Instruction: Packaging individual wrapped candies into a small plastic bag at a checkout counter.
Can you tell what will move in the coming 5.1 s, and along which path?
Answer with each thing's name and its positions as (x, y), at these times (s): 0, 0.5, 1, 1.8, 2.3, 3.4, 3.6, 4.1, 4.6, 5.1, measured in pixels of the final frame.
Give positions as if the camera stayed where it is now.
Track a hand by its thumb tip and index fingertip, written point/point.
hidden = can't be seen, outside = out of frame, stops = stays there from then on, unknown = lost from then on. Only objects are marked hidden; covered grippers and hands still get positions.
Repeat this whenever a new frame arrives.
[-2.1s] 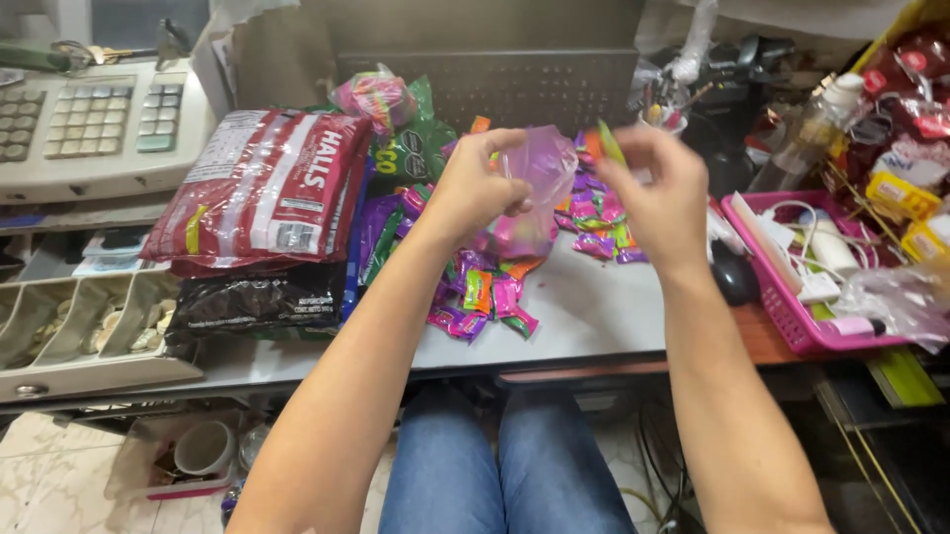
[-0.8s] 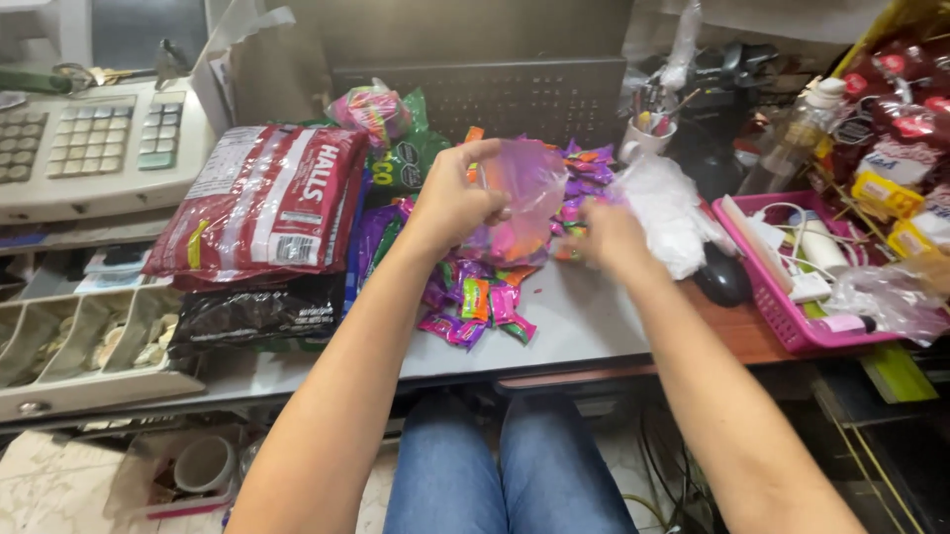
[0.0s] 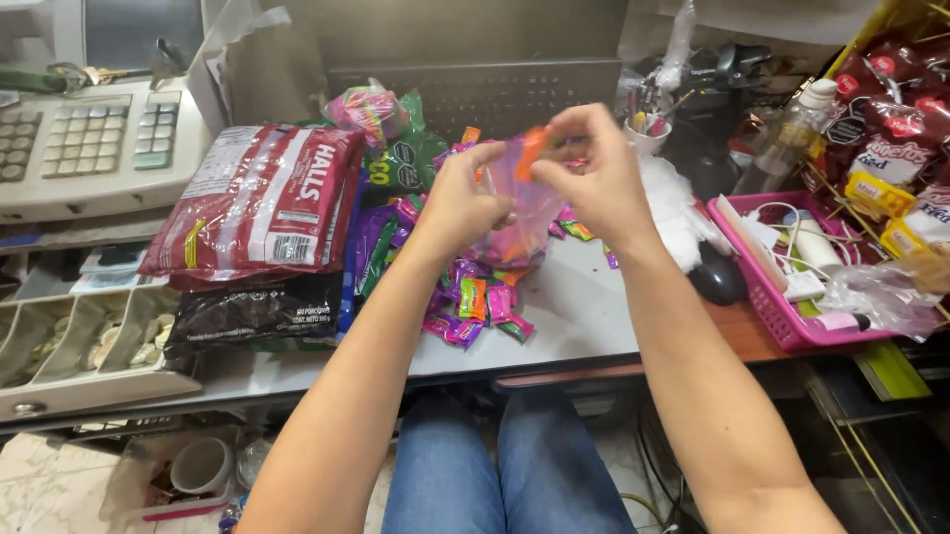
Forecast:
orange and green wrapped candy: (577, 230) (575, 231) (568, 269) stops
left hand: (509, 203)/(500, 147) (499, 206)/(494, 151) (507, 200)/(501, 145) (485, 203)/(485, 152) (484, 202)/(484, 150) (492, 208)/(487, 154) (491, 206)/(489, 153) (503, 201)/(498, 150) (492, 201)/(487, 150) (486, 198)/(482, 148)
right hand: (538, 160)/(565, 120) (596, 249)/(587, 239) (532, 149)/(541, 111) (578, 185)/(568, 154) (610, 232)/(592, 207) (544, 220)/(546, 199) (562, 213)/(554, 192) (558, 123)/(564, 92) (561, 152)/(574, 127) (559, 193)/(560, 185)

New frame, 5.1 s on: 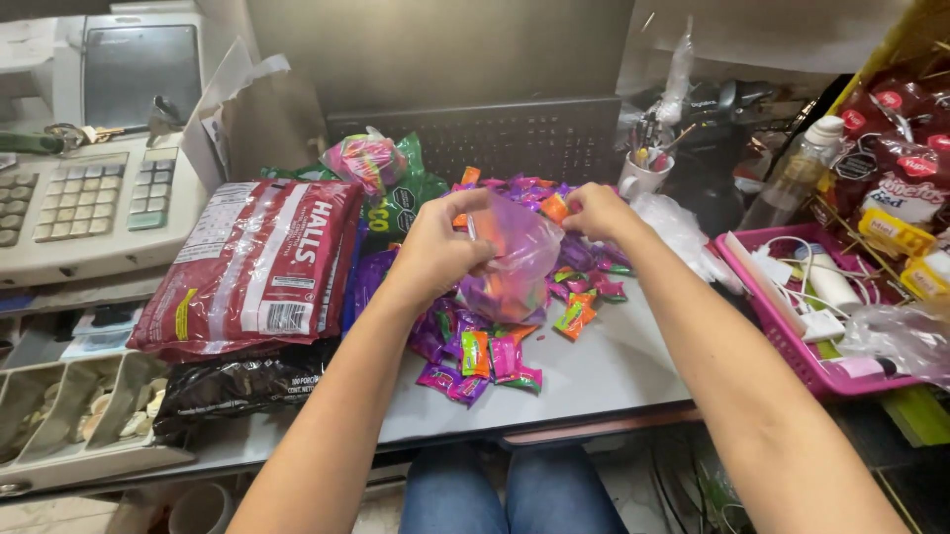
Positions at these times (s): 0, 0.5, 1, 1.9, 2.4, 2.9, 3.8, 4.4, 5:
orange and green wrapped candy: hidden hidden hidden hidden hidden hidden (567, 261) (530, 200) hidden
left hand: (492, 249)/(487, 195) (504, 247)/(495, 191) (485, 266)/(481, 206) (506, 253)/(498, 200) (494, 254)/(478, 200) (507, 253)/(494, 200) (503, 255)/(486, 201) (512, 261)/(500, 206) (497, 256)/(486, 204)
right hand: (565, 226)/(565, 219) (518, 152)/(507, 123) (562, 199)/(580, 189) (542, 190)/(538, 148) (602, 252)/(596, 238) (588, 208)/(592, 171) (577, 268)/(573, 265) (538, 193)/(537, 176) (598, 275)/(604, 254)

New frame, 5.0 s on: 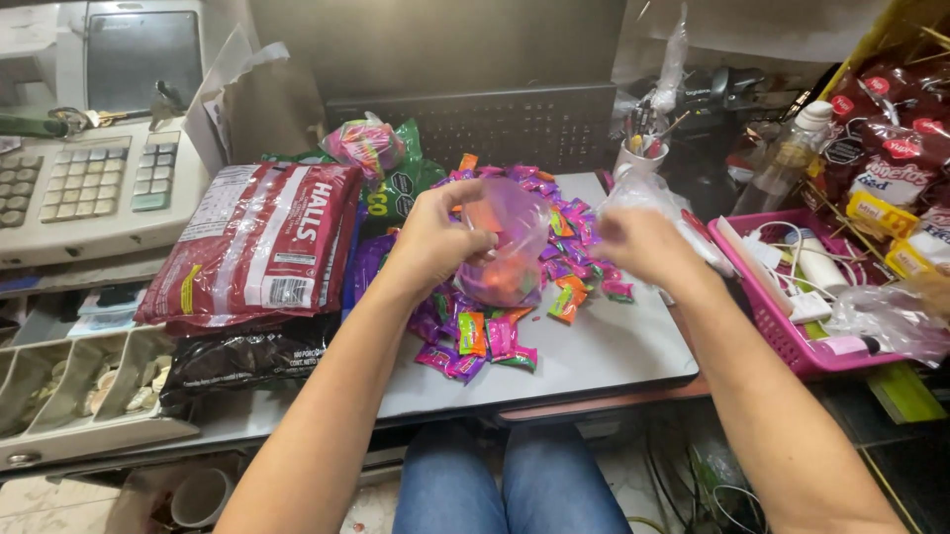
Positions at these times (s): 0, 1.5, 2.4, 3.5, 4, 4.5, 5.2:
small clear plastic bag: (506, 248) (510, 259) (517, 252) (506, 266) (543, 257) (538, 267) (500, 297)
orange and green wrapped candy: (567, 300) (543, 210) hidden hidden hidden hidden hidden
left hand: (492, 236)/(481, 186) (513, 244)/(494, 189) (515, 245)/(496, 188) (495, 242)/(486, 194) (520, 198)/(511, 178) (493, 236)/(566, 257) (543, 323)/(556, 314)
right hand: (590, 258)/(596, 238) (525, 211)/(549, 182) (554, 226)/(568, 201) (516, 240)/(510, 211) (534, 211)/(545, 213) (503, 292)/(529, 310) (600, 302)/(583, 299)

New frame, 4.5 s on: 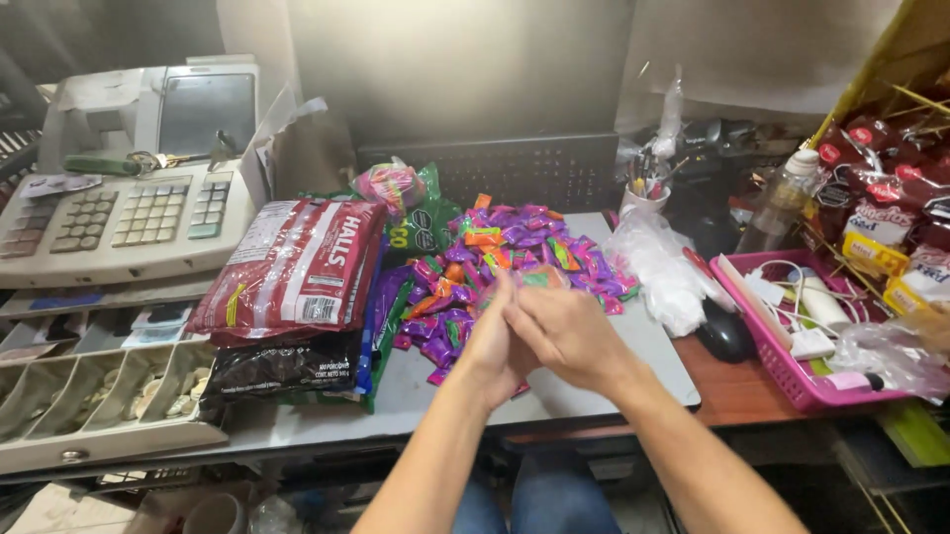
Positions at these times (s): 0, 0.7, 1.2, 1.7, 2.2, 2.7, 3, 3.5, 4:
small clear plastic bag: (539, 289) (505, 318) (510, 304) (576, 313) (569, 350) (538, 338) (526, 340) (520, 339) (511, 344)
left hand: (498, 261)/(567, 283) (543, 341)/(556, 333) (553, 331)/(568, 343) (565, 338)/(561, 341) (561, 318)/(573, 316) (521, 305)/(537, 293) (515, 305)/(529, 298) (514, 307)/(509, 305) (517, 302)/(521, 306)
right hand: (506, 309)/(530, 328) (598, 324)/(582, 321) (575, 355)/(568, 347) (594, 341)/(581, 343) (571, 316)/(557, 315) (533, 298)/(550, 285) (527, 308)/(549, 287) (522, 308)/(532, 298) (521, 309)/(519, 306)

